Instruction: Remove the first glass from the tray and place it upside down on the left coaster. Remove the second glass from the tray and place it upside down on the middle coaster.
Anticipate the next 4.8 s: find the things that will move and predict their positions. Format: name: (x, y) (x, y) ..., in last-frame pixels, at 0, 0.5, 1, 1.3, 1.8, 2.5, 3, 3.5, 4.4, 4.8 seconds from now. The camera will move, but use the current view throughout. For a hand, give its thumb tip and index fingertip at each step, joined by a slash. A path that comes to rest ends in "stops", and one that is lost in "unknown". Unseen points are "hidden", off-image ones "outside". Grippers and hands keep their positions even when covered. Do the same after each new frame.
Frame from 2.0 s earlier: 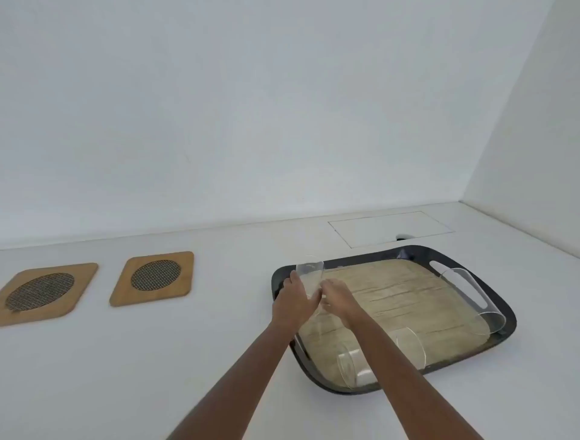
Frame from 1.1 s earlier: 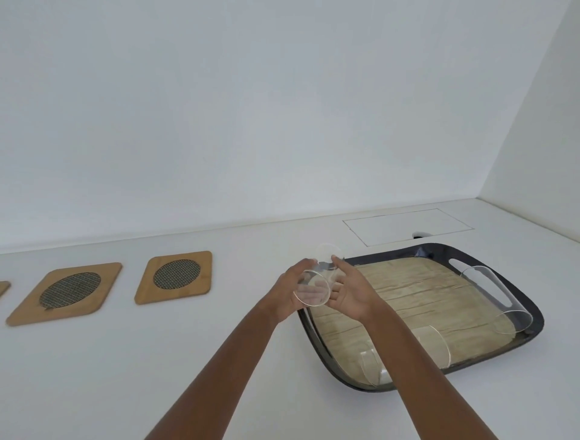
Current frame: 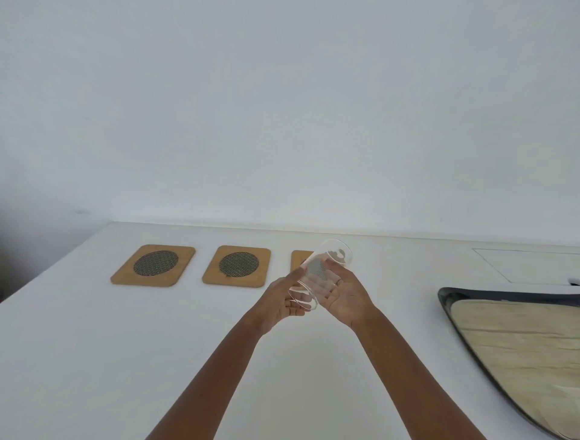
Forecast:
clear drinking glass: (320, 274) (256, 262) (211, 249) (189, 241) (161, 237) (152, 243) stops
left hand: (305, 266)/(312, 286) (208, 270)/(209, 278) (156, 296)/(116, 282) (151, 280)/(109, 275) (152, 277)/(114, 268) (152, 278)/(114, 268) (151, 278)/(118, 266) (166, 297)/(140, 282) (337, 318)/(313, 292) (452, 335)/(421, 298)
right hand: (322, 261)/(315, 264) (253, 256)/(254, 259) (201, 248)/(207, 251) (175, 242)/(203, 231) (144, 243)/(172, 227) (137, 252)/(164, 232) (138, 259)/(173, 234) (182, 304)/(194, 281) (350, 319)/(356, 293) (455, 326)/(459, 300)

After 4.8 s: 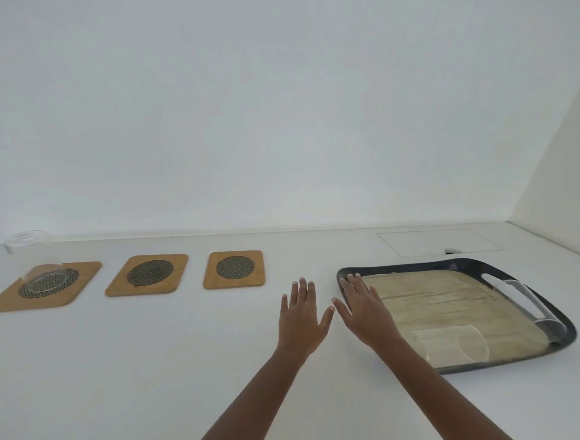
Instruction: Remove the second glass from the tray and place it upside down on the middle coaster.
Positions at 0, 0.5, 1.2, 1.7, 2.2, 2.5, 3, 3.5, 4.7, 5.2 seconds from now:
clear drinking glass: (448, 347) (448, 347) (436, 323) (391, 285) (315, 264) (269, 261) (202, 266) (160, 247) (142, 252) (144, 252)
left hand: (331, 304)/(309, 278) (430, 347)/(399, 302) (434, 330)/(409, 308) (387, 257)/(371, 248) (332, 230)/(315, 226) (258, 226)/(256, 232) (156, 291)/(139, 274) (114, 292)/(98, 284) (136, 288)/(114, 274) (134, 288)/(112, 275)
right hand: (334, 297)/(341, 275) (424, 314)/(422, 299) (441, 311)/(429, 302) (384, 279)/(382, 261) (307, 260)/(308, 255) (269, 256)/(265, 259) (196, 263)/(204, 261) (148, 251)/(175, 236) (127, 257)/(156, 242) (129, 265)/(162, 246)

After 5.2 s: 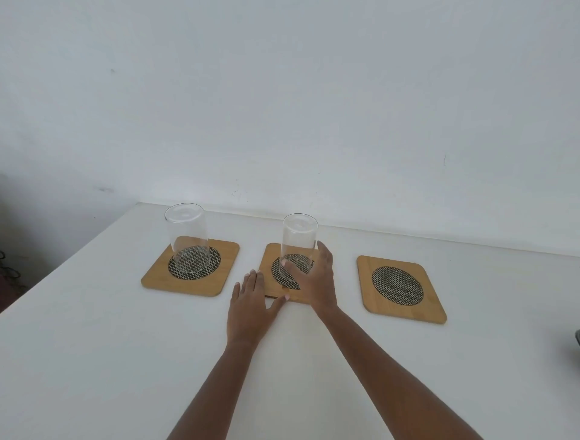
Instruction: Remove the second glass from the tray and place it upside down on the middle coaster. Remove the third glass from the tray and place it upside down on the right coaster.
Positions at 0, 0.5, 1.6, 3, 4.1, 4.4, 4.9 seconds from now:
clear drinking glass: outside outside outside outside outside outside (468, 296)
left hand: (286, 291)/(258, 266) (288, 316)/(260, 288) outside/(579, 348) outside outside outside (499, 294)/(478, 286)
right hand: (283, 262)/(315, 241) (317, 331)/(330, 302) outside outside outside outside (518, 323)/(506, 338)

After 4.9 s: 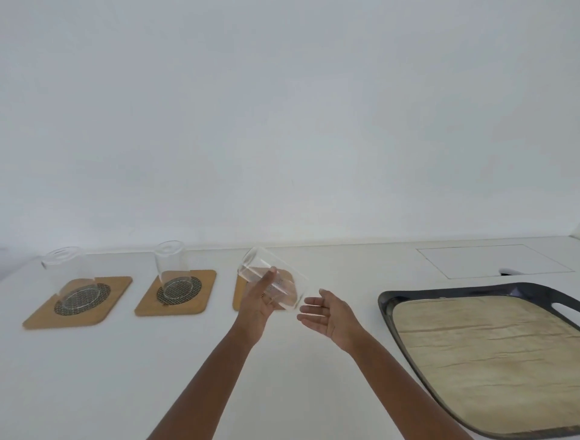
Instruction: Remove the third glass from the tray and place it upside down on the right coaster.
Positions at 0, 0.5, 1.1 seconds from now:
clear drinking glass: (272, 279) (251, 264) (263, 254)
left hand: (281, 272)/(283, 270) (259, 260)/(240, 262) (274, 264)/(253, 251)
right hand: (318, 292)/(306, 304) (317, 309)/(320, 296) (315, 300)/(322, 284)

